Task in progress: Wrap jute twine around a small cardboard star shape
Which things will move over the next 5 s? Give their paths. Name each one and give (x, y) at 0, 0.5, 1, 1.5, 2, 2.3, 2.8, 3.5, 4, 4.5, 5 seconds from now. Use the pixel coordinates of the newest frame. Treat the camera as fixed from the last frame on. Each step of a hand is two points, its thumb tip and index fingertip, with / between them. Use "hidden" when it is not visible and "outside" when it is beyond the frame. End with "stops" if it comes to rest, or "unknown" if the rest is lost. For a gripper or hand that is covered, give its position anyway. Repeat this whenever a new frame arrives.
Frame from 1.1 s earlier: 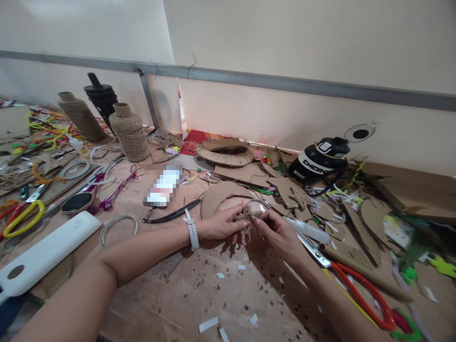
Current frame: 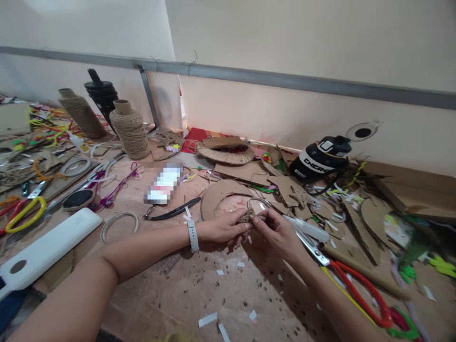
small twine-wrapped cardboard star: (247, 217) (247, 216) (247, 219) (248, 215) (247, 220) (248, 219) (248, 221) (246, 227) (250, 223) stops
left hand: (256, 226)/(257, 215) (259, 226)/(260, 217) (258, 229)/(257, 222) (259, 222)/(257, 210) (252, 214)/(257, 209) (252, 214)/(257, 210) (249, 216)/(254, 216) (251, 222)/(255, 222) (255, 215)/(253, 222) (254, 220)/(251, 224) (257, 220)/(252, 225)

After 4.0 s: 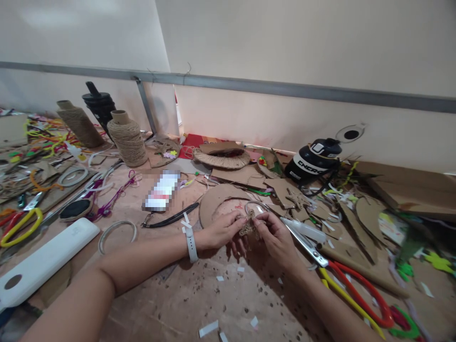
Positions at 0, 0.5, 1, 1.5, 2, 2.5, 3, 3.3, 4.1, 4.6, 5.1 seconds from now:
small twine-wrapped cardboard star: (248, 226) (247, 223) (248, 223) (249, 223) (249, 222) (244, 213) (243, 211) (243, 211) (243, 212) stops
right hand: (254, 219)/(255, 223) (251, 221)/(252, 226) (252, 221)/(253, 227) (257, 218)/(255, 223) (254, 220)/(255, 227) (253, 219)/(259, 230) (250, 220)/(253, 222) (251, 219)/(256, 226) (248, 222)/(254, 229) (248, 221)/(258, 232) (247, 225)/(254, 234)

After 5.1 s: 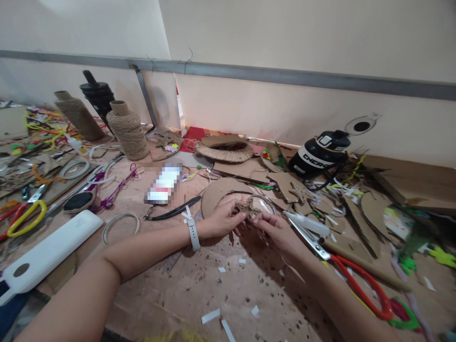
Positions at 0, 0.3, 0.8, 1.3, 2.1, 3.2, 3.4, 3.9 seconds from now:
left hand: (254, 215)/(253, 203) (251, 215)/(250, 203) (251, 220)/(256, 218) (255, 219)/(249, 222) (258, 221)/(252, 220) (255, 221)/(255, 215) (258, 218)/(255, 217) (262, 225)/(253, 223)
right hand: (250, 218)/(256, 228) (254, 213)/(258, 222) (256, 218)/(254, 223) (254, 218)/(255, 222) (254, 218)/(258, 224) (251, 220)/(260, 226) (260, 210)/(264, 221) (251, 214)/(260, 226)

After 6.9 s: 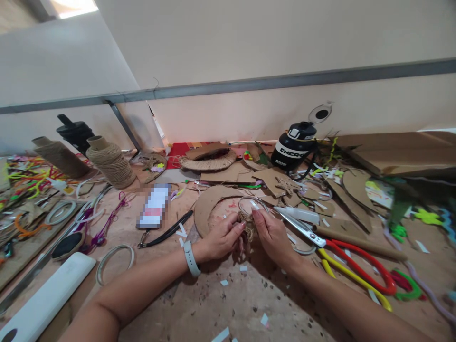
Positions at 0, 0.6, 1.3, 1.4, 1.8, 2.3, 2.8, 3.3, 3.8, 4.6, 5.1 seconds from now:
small twine-wrapped cardboard star: (247, 226) (245, 223) (242, 215) (242, 216) (235, 208) (234, 208) (234, 207) (238, 214) (240, 217) (237, 214) (236, 212)
left hand: (249, 223)/(247, 229) (246, 219)/(250, 223) (248, 220)/(252, 222) (246, 218)/(250, 220) (236, 209)/(241, 214) (236, 208)/(234, 219) (238, 209)/(235, 219) (245, 217)/(240, 229) (246, 221)/(245, 230) (244, 219)/(246, 215) (244, 216)/(241, 216)
right hand: (253, 211)/(254, 226) (248, 213)/(247, 223) (252, 209)/(253, 221) (251, 209)/(252, 220) (236, 224)/(240, 229) (243, 216)/(244, 223) (246, 220)/(241, 216) (249, 215)/(244, 215) (249, 214)/(246, 215) (248, 216)/(248, 216) (245, 217)/(247, 220)

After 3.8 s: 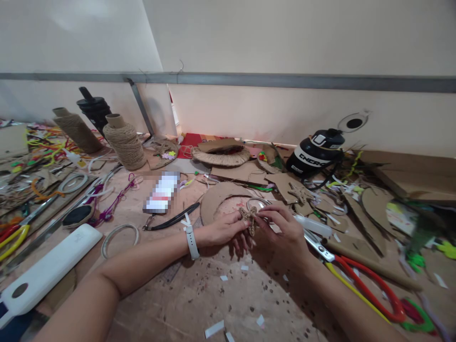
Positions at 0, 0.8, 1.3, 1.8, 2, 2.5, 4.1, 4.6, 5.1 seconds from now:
small twine-wrapped cardboard star: (249, 218) (247, 214) (246, 212) (247, 213) (247, 218) (248, 228) (247, 213) (249, 216) (250, 222)
left hand: (256, 223)/(252, 231) (254, 220)/(255, 217) (255, 217)/(250, 217) (256, 218)/(251, 219) (258, 225)/(253, 226) (258, 235)/(248, 240) (254, 223)/(254, 205) (251, 211)/(246, 217) (250, 215)/(248, 221)
right hand: (259, 216)/(256, 216) (258, 218)/(258, 218) (255, 218)/(256, 221) (257, 219)/(254, 221) (258, 224)/(251, 225) (251, 223)/(256, 227) (254, 217)/(255, 215) unknown

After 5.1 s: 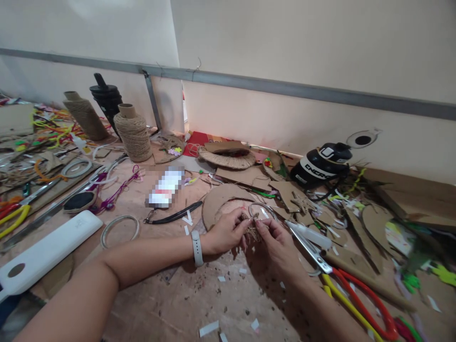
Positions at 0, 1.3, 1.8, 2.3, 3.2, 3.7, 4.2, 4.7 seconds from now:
small twine-wrapped cardboard star: (252, 226) (253, 218) (249, 211) (247, 211) (250, 218) stops

